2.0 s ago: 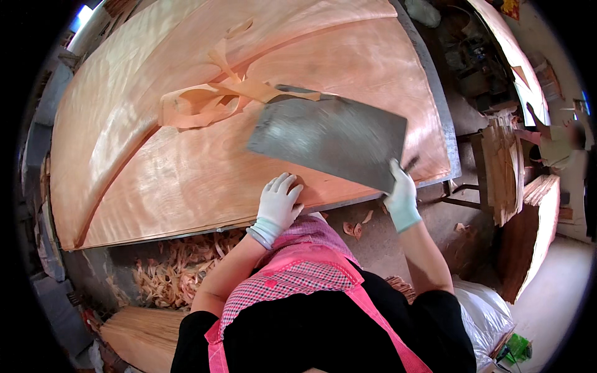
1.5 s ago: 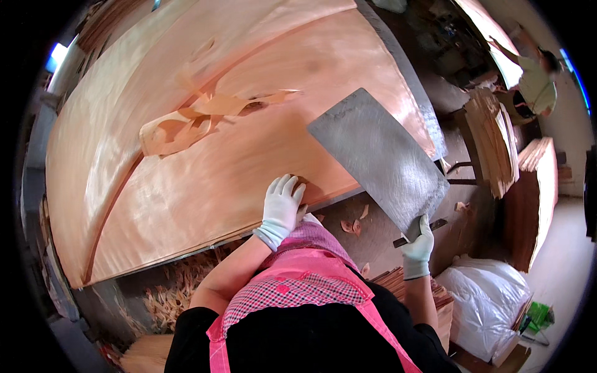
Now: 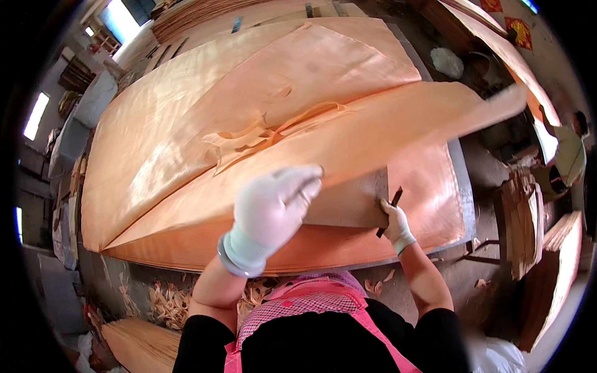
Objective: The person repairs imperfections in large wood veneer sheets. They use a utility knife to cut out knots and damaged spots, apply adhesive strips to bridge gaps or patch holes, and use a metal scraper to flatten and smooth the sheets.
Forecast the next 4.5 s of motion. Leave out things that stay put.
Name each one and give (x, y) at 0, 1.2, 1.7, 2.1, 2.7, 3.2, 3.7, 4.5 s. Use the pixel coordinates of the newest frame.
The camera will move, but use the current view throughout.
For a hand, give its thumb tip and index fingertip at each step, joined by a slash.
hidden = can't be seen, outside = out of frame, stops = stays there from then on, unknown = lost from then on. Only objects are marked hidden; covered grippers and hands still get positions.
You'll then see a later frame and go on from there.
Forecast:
black utility knife: (391, 211) (400, 269) (367, 222) (350, 182) (366, 163) (367, 154) (381, 133) (355, 178)
ragged veneer scrap with cut-out holes: (254, 140) (248, 144) (234, 116) (303, 151) (309, 163) (301, 166) stops
large veneer sheet: (308, 154) (279, 190) stops
left hand: (318, 184)/(318, 173) (197, 168)/(195, 165) (271, 140)/(272, 128) (326, 187)/(328, 175) (305, 187)/(303, 179) (327, 182)/(318, 164) (328, 184)/(319, 165) (312, 171)/(303, 157)
right hand: (384, 200)/(379, 200) (391, 262)/(393, 274) (354, 214)/(351, 224) (338, 166)/(338, 174) (349, 158)/(355, 164) (354, 155)/(360, 164) (365, 135)/(370, 127) (357, 188)/(358, 170)

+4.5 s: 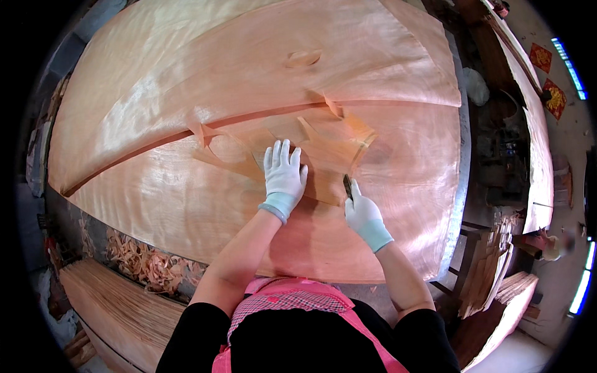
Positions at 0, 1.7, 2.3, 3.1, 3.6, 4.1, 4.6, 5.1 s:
black utility knife: (349, 188) (317, 152) hidden hidden (366, 196) (332, 188) (336, 186) (348, 177)
ragged veneer scrap with cut-out holes: (291, 149) (284, 145) (296, 148) (302, 149) (296, 147) (305, 138) (267, 184) (160, 304)
left hand: (304, 167)/(298, 148) (312, 167)/(288, 142) (310, 170)/(314, 148) (317, 172)/(326, 154) (315, 171)/(327, 153) (333, 142)/(336, 125) (234, 219)/(231, 218) (170, 313)/(169, 313)
right hand: (349, 202)/(355, 180) (342, 161)/(316, 148) (364, 172)/(339, 157) (352, 209)/(350, 177) (365, 198)/(363, 180) (342, 195)/(335, 175) (346, 191)/(334, 171) (353, 183)/(340, 168)

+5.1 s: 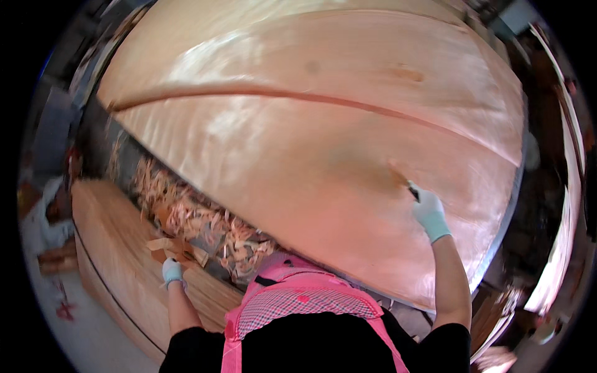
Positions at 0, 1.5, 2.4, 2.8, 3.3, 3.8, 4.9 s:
black utility knife: (413, 192) (420, 177) (415, 181) (415, 185) (406, 195) stops
ragged veneer scrap with cut-out holes: (177, 250) (201, 369) hidden hidden hidden hidden hidden
long white adhesive tape strip: hidden (263, 226) (262, 226) (247, 246) (329, 198) (392, 168) (354, 201)
left hand: (179, 262)/(177, 262) (260, 226)/(265, 230) (254, 240)/(252, 235) (242, 263)/(245, 255) (328, 205)/(325, 214) (392, 174)/(389, 176) (378, 179)/(366, 187)
right hand: (416, 199)/(408, 182) (419, 179)/(421, 183) (418, 188)/(412, 175) (414, 189)/(408, 177) (406, 193)/(399, 172) (398, 191)/(395, 175) (398, 190)/(378, 174)

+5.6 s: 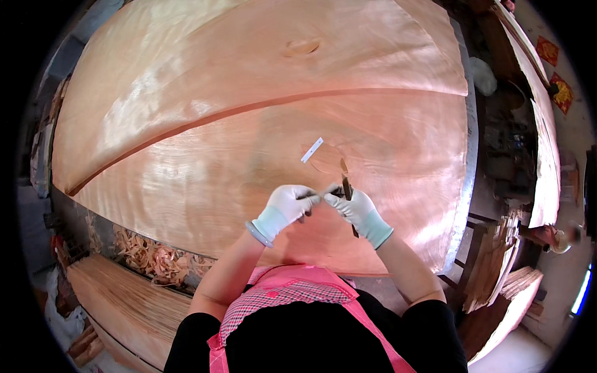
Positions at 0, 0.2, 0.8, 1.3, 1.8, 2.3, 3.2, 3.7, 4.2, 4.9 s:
black utility knife: (350, 201) (365, 177) (354, 169) (356, 188) (360, 199) (345, 192) (312, 261) (315, 253) (291, 95) (295, 3)
large veneer sheet: (275, 163) (275, 163) (275, 163) (275, 163) (275, 163) (275, 163) (255, 170) (249, 174) (263, 134) (255, 45)
long white adhesive tape strip: (319, 195) (328, 191) (321, 182) (319, 184) (317, 185) (209, 190) (192, 286) (226, 260) stops
short white tape piece: hidden (336, 187) (333, 172) (335, 170) (335, 170) (336, 169) (332, 174) (332, 174) hidden hidden
left hand: (317, 197)/(316, 199) (321, 197)/(318, 201) (317, 187)/(315, 194) (317, 186)/(314, 194) (319, 188)/(314, 196) (215, 185)/(223, 185) (204, 277)/(208, 274) (232, 250)/(231, 253) (185, 251)/(169, 244) (220, 111)/(205, 88)
right hand: (329, 198)/(330, 194) (343, 180)/(348, 184) (355, 168)/(354, 158) (363, 193)/(352, 171) (355, 197)/(328, 177) (354, 196)/(333, 174) (317, 265)/(309, 253) (321, 259)/(314, 246) (311, 97)/(307, 91) (302, 4)/outside

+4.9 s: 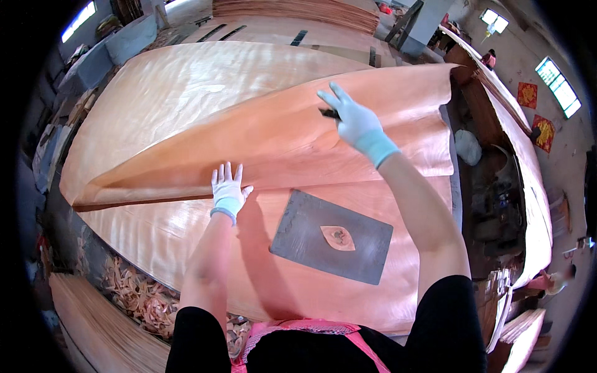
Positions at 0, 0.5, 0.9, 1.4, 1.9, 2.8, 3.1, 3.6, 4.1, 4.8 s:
rectangular metal plate: (331, 237) (331, 237) (331, 237) (332, 238) (356, 270) (328, 266) (330, 252) (329, 256) (320, 260) (320, 262)
black utility knife: (330, 114) (349, 236) (388, 285) (387, 269) (406, 326) (382, 301) (380, 275) (372, 281) (357, 297) (396, 246)
large veneer sheet: (261, 252) (261, 252) (261, 252) (261, 252) (296, 306) (351, 247) (365, 243) (390, 230) (354, 202) (322, 156)
leaf-shaped veneer cutout with knot: (338, 238) (336, 237) (385, 286) hidden hidden hidden hidden hidden hidden hidden
left hand: (249, 187)/(238, 164) (259, 213)/(244, 189) (271, 283)/(269, 267) (301, 320)/(306, 306) (299, 308)/(301, 304) (300, 274)/(300, 264) (296, 274)/(295, 264) (284, 262)/(279, 250) (266, 211)/(262, 202) (240, 110)/(237, 111)
right hand: (335, 116)/(324, 97) (362, 248)/(358, 237) (383, 290)/(384, 284) (374, 270)/(373, 277) (396, 322)/(392, 319) (378, 291)/(374, 292) (376, 266)/(372, 268) (367, 272)/(363, 275) (353, 296)/(355, 306) (396, 246)/(397, 223)

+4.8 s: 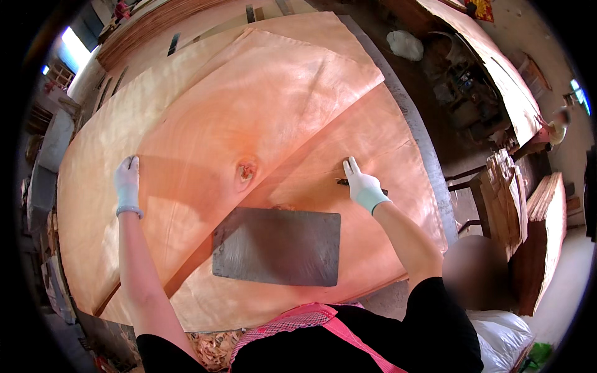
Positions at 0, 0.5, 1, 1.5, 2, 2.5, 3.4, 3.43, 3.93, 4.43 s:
rectangular metal plate: (277, 247) (277, 247) (277, 247) (277, 247) (277, 247) (290, 248) hidden hidden hidden (299, 247)
black utility knife: (359, 186) (357, 189) (356, 187) (341, 231) (348, 252) (347, 257) (351, 280) (343, 288) (335, 312) (354, 263)
large veneer sheet: (238, 140) (240, 144) (219, 160) (235, 152) (243, 144) (238, 182) (237, 279) (235, 279) (241, 277) (245, 279)
left hand: (136, 158)/(137, 158) (150, 155)/(137, 149) (248, 230)/(223, 193) (174, 186)/(155, 184) (170, 189)/(167, 193) (197, 252)/(190, 258) (279, 310)/(279, 307) (280, 310)/(280, 306) (277, 300)/(275, 298) (244, 285)/(242, 282)
right hand: (359, 187)/(348, 162) (361, 191)/(350, 163) (362, 190)/(352, 162) (345, 232)/(339, 210) (351, 257)/(350, 237) (345, 261)/(348, 248) (345, 279)/(341, 276) (341, 291)/(337, 286) (328, 313)/(324, 307) (354, 246)/(349, 243)

